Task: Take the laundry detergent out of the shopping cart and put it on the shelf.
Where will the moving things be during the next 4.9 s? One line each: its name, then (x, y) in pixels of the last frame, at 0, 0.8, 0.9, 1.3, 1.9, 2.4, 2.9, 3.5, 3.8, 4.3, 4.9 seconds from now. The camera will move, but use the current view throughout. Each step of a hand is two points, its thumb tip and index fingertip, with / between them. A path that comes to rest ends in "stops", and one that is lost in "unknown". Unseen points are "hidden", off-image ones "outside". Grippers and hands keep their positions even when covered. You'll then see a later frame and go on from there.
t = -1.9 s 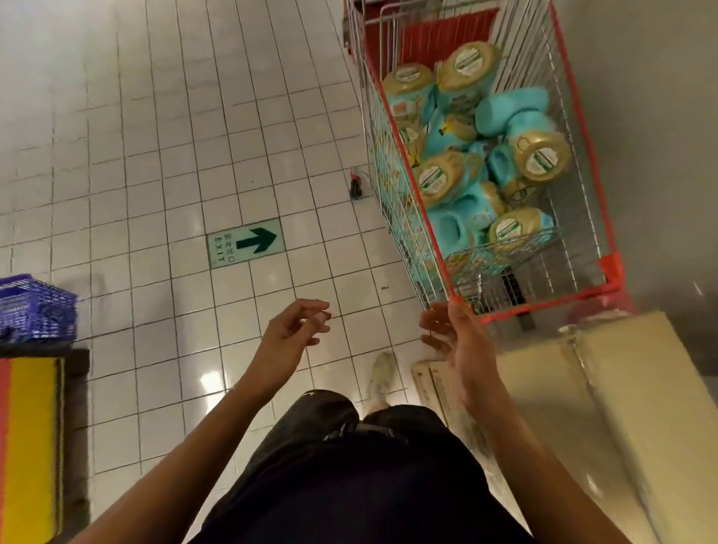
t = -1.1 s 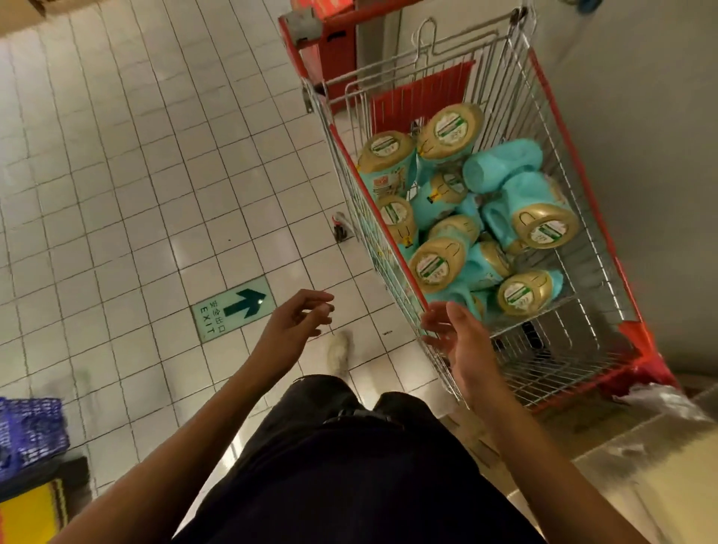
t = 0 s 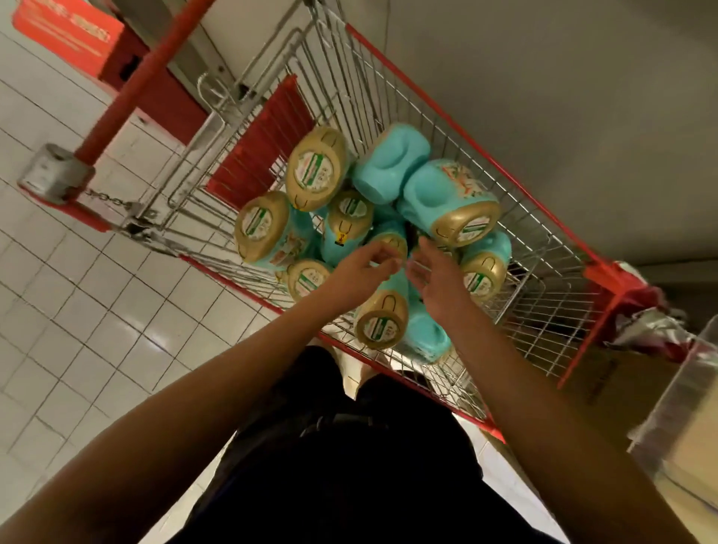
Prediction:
teal detergent bottle with gold lid: (449, 202) (454, 198) (454, 201) (436, 222) (385, 254) (388, 293) (436, 428) outside outside outside outside
left hand: (394, 261)/(398, 259) (403, 201)/(407, 207) (402, 201)/(404, 209) (383, 197)/(387, 208) (366, 205)/(383, 228) (375, 244)/(391, 263) (451, 386)/(452, 397) outside outside outside outside
right hand: (417, 242)/(414, 247) (442, 205)/(455, 217) (436, 216)/(452, 221) (436, 250)/(443, 236) (428, 260)/(417, 262) (437, 317)/(413, 309) (481, 490)/(453, 446) outside outside outside outside

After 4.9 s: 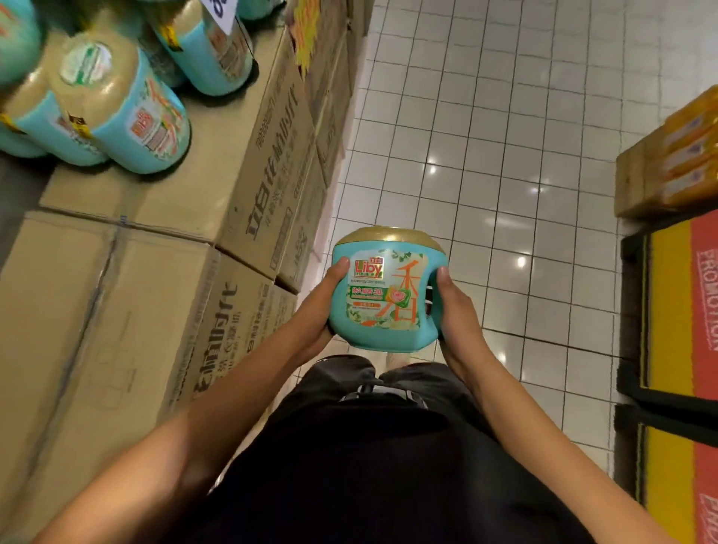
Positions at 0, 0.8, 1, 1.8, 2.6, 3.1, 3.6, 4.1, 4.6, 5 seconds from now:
teal detergent bottle with gold lid: (387, 289) (279, 155) (211, 125) outside outside outside hidden hidden hidden hidden
left hand: (347, 262)/(367, 265) (217, 144)/(255, 154) (134, 116)/(182, 124) outside (60, 76)/(1, 99) (156, 288)/(138, 281) outside outside outside outside
right hand: (441, 266)/(410, 276) (319, 104)/(304, 139) (242, 63)/(245, 113) outside (155, 76)/(108, 17) (173, 195)/(147, 202) (185, 436)/(178, 453) outside outside outside

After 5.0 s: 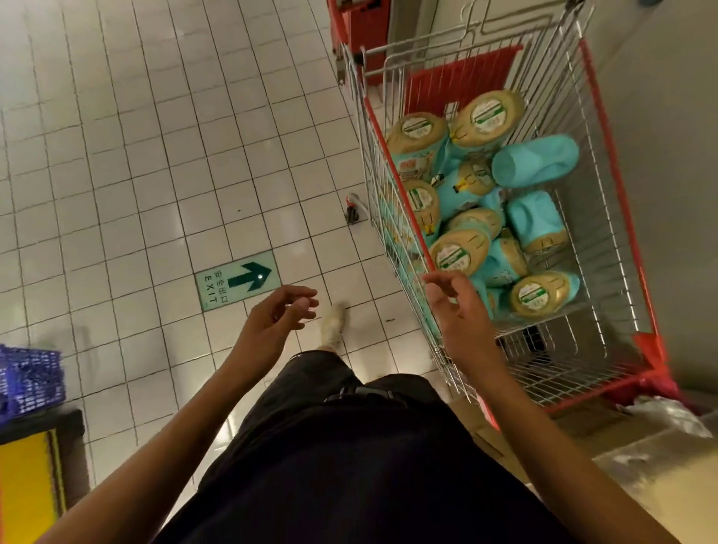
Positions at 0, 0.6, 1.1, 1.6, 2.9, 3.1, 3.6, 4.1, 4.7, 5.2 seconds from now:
teal detergent bottle with gold lid: (460, 254) (460, 254) (460, 254) (458, 252) (494, 157) (504, 160) (485, 200) (472, 312) outside outside
left hand: (304, 299)/(315, 295) (400, 119)/(408, 133) (473, 147)/(479, 149) (470, 211)/(464, 217) (518, 98)/(504, 149) (528, 87)/(513, 144) (518, 129)/(510, 164) (541, 255)/(518, 285) outside outside
right hand: (430, 285)/(423, 278) (451, 209)/(449, 206) (490, 220)/(490, 221) (472, 224)/(490, 242) (533, 155)/(515, 148) (538, 180)/(555, 154) (561, 202)/(530, 205) (520, 372)/(511, 334) outside outside

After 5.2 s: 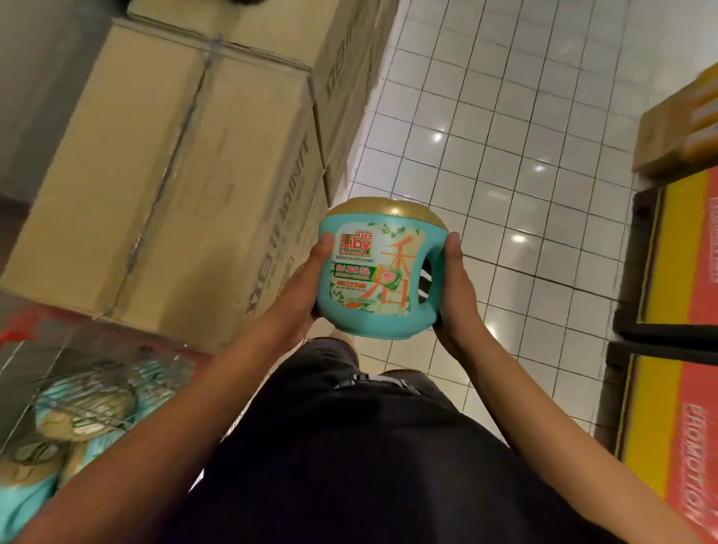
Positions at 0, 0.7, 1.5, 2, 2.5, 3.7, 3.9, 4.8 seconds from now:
teal detergent bottle with gold lid: (381, 268) (411, 143) (348, 60) (324, 47) (314, 25) outside outside hidden
left hand: (332, 234)/(361, 244) (387, 33)/(410, 61) outside outside outside (389, 158)/(377, 153) (418, 245)/(405, 251) outside
right hand: (452, 239)/(408, 245) (490, 45)/(452, 54) outside outside outside (362, 65)/(358, 70) (343, 141)/(343, 153) (261, 403)/(267, 415)

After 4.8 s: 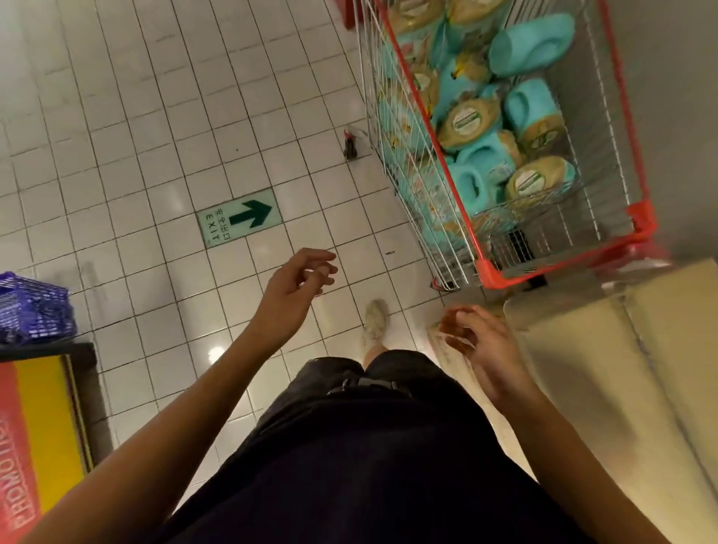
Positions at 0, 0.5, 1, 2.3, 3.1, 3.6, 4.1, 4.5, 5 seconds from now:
teal detergent bottle with gold lid: (476, 17) (476, 17) (476, 17) (479, 18) (486, 25) (491, 2) (462, 0) (462, 1) (453, 10)
left hand: (320, 267)/(333, 259) (284, 154)/(294, 147) (329, 15)/(341, 12) outside outside outside outside outside outside
right hand: (457, 317)/(445, 311) (421, 140)/(408, 135) (418, 71)/(407, 65) outside outside outside outside outside outside

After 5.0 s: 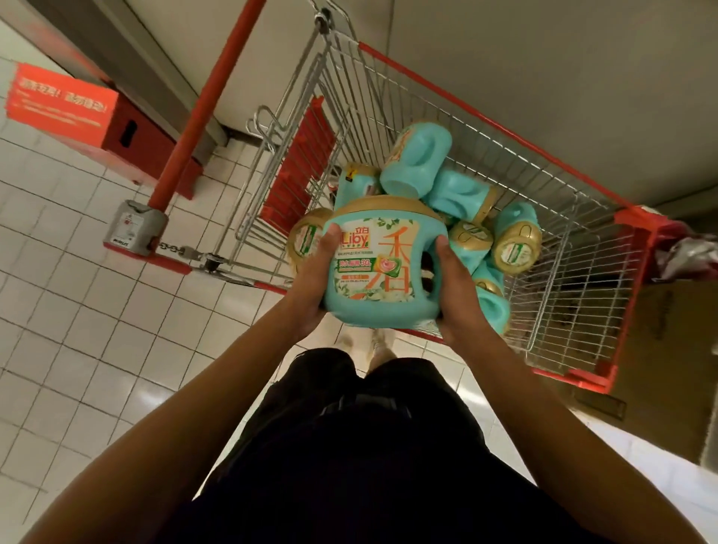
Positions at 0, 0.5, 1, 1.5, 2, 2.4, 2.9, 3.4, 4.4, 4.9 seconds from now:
teal detergent bottle with gold lid: (384, 262) (412, 385) outside outside outside outside outside outside outside outside
left hand: (338, 228)/(363, 241) (391, 318)/(412, 334) outside outside outside outside outside outside outside outside
right hand: (439, 234)/(412, 242) (483, 379)/(449, 359) outside outside outside outside outside outside outside outside

